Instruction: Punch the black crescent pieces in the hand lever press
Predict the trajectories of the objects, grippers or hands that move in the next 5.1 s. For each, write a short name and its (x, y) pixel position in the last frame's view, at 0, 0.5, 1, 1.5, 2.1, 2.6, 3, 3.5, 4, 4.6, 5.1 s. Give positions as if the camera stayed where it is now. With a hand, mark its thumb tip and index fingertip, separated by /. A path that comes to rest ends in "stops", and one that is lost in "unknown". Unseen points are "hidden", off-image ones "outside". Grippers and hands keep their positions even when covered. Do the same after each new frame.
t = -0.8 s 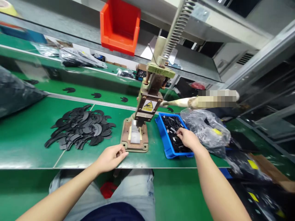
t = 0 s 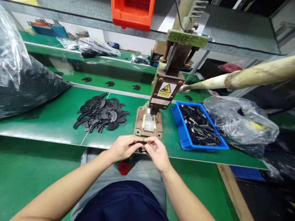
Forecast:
cream press lever handle: (242, 79) (242, 79) (259, 75) (223, 119) (192, 121) (193, 119) stops
small black plastic strip: (141, 143) (143, 145) (144, 121) (151, 119) hidden hidden hidden hidden hidden hidden hidden
black crescent piece: hidden hidden hidden hidden hidden hidden hidden hidden (131, 115) (143, 112) (152, 117)
left hand: (141, 145)/(144, 141) (142, 145)/(141, 146) (145, 119)/(142, 118) (148, 119)/(150, 120) (118, 106)/(123, 104) (116, 109)/(123, 109) (118, 109)/(120, 108) (127, 112)/(130, 111) (125, 115)/(128, 116) (142, 115)/(136, 115) (152, 117)/(148, 117)
right hand: (146, 144)/(146, 141) (145, 146)/(143, 143) (254, 97)/(246, 87) (214, 115)/(208, 124) (187, 137)/(185, 139) (188, 137)/(186, 138) (187, 136)/(185, 139) (188, 137)/(186, 140) stops

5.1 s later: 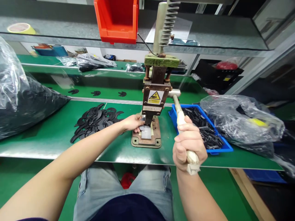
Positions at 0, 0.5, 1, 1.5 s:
left hand: (148, 123)/(144, 123) (146, 124)/(145, 123) (116, 116)/(117, 114) (123, 114)/(122, 114)

